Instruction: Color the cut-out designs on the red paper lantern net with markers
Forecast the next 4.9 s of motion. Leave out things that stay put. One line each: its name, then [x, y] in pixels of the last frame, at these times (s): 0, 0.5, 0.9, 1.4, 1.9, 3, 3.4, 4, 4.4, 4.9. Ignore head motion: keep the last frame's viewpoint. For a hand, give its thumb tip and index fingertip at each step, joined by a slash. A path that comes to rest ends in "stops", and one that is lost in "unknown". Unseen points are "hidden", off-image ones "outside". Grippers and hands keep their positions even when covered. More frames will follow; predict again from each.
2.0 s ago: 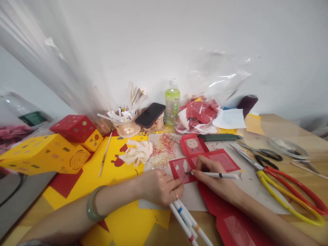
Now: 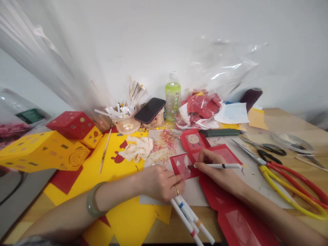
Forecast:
white marker with dark gray tip: [216, 166] [216, 166] [218, 167] [218, 167] [218, 166] [219, 167] [219, 166] [219, 167] [220, 166] [217, 159]
right hand: [197, 163]/[205, 167] [196, 163]/[205, 168] [197, 165]/[205, 169] [198, 165]/[206, 168] [198, 166]/[206, 168] [199, 165]/[207, 167] [199, 165]/[207, 168] [198, 165]/[207, 168] [200, 165]/[208, 168] [197, 154]/[206, 160]

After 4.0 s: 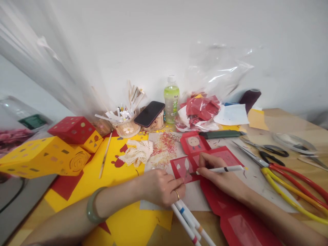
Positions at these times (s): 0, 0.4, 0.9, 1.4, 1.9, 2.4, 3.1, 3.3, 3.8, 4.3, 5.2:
white marker with dark gray tip: [219, 170] [220, 169] [217, 162] [223, 155] [217, 158] [217, 155] [239, 141] [250, 142] [288, 141] [257, 156] [219, 142]
bunch of white markers: [188, 222] [188, 223] [187, 223] [187, 222] [185, 221] [181, 222] [184, 218] [186, 211] [185, 210] [184, 208] [156, 144]
white marker with yellow tip: [197, 225] [197, 226] [197, 226] [196, 226] [195, 225] [189, 229] [192, 221] [194, 210] [195, 207] [192, 208] [161, 139]
left hand: [181, 193]/[182, 188] [181, 193]/[182, 188] [181, 193]/[182, 188] [180, 193]/[182, 189] [182, 193]/[186, 186] [181, 195]/[181, 187] [178, 190]/[181, 182] [179, 183]/[183, 178] [176, 184]/[186, 177] [177, 182]/[184, 178] [170, 150]/[169, 148]
right hand: [198, 168]/[207, 172] [200, 168]/[209, 171] [197, 157]/[206, 163] [203, 150]/[209, 156] [204, 148]/[213, 161] [205, 145]/[204, 156] [229, 133]/[228, 136] [244, 128]/[240, 137] [308, 121]/[266, 133] [230, 155]/[243, 161] [208, 136]/[212, 144]

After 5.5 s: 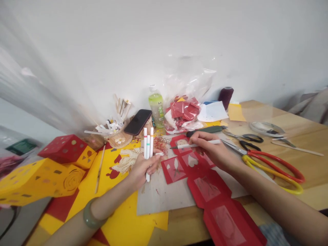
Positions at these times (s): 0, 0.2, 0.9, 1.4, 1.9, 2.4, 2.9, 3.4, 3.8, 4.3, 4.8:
white marker with dark gray tip: [197, 144] [193, 149] [187, 155] [182, 154] [179, 157] [171, 161] [170, 158] [169, 162] stops
bunch of white markers: [148, 150] [149, 150] [155, 153] [155, 153] [157, 159] [157, 162] stops
white marker with yellow tip: [152, 143] [153, 144] [159, 146] [159, 146] hidden hidden hidden hidden hidden hidden [165, 147]
left hand: [161, 155]/[160, 154] [162, 155]/[162, 156] [165, 158]/[165, 160] [165, 158]/[162, 161] [169, 164]/[170, 171] [167, 165]/[173, 162] [167, 166]/[172, 162] stops
right hand: [192, 138]/[195, 146] [187, 143]/[190, 152] [178, 150]/[179, 159] [176, 147]/[176, 160] [175, 142]/[180, 155] [163, 148]/[166, 148] [172, 127]/[170, 134] [161, 134]/[163, 143] [157, 133]/[163, 144] [162, 145]/[170, 150] [165, 136]/[172, 141]

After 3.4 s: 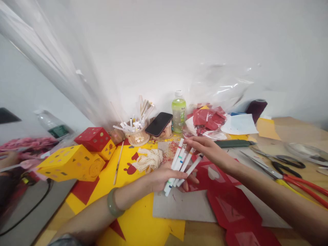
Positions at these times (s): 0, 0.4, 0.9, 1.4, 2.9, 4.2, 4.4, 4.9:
bunch of white markers: [176, 166] [176, 166] [175, 166] [175, 167] [175, 159] [173, 166] stops
white marker with yellow tip: hidden hidden hidden [188, 154] [210, 184] [223, 177] [223, 180] [222, 184]
left hand: [189, 176]/[195, 171] [188, 176]/[195, 171] [187, 174]/[195, 172] [186, 174]/[194, 170] [189, 167]/[187, 166] [184, 168]/[184, 172] stops
right hand: [187, 141]/[186, 149] [182, 139]/[186, 151] [185, 151]/[191, 159] [190, 143]/[195, 149] [194, 172]/[203, 187] [198, 173]/[205, 177] [198, 176]/[208, 180] [198, 178]/[207, 184]

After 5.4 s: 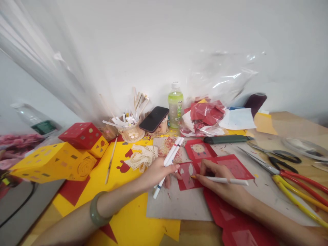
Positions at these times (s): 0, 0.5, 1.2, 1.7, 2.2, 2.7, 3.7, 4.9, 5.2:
right hand: [196, 175]/[205, 181] [195, 175]/[206, 182] [195, 177]/[204, 184] [194, 180]/[202, 184] [194, 181]/[201, 186] [196, 173]/[207, 179] [196, 173]/[207, 179] [197, 176]/[208, 180] [197, 173]/[210, 179]

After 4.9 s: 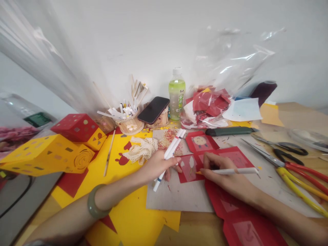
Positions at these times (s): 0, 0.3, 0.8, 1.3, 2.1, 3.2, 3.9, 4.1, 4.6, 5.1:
white marker with yellow tip: [228, 172] [229, 170] [215, 156] [210, 162] stops
right hand: [199, 168]/[211, 172] [199, 165]/[213, 171] [192, 156]/[199, 160] [189, 160]/[197, 164] [188, 161]/[196, 166] [189, 163]/[197, 168] [190, 162]/[198, 166] stops

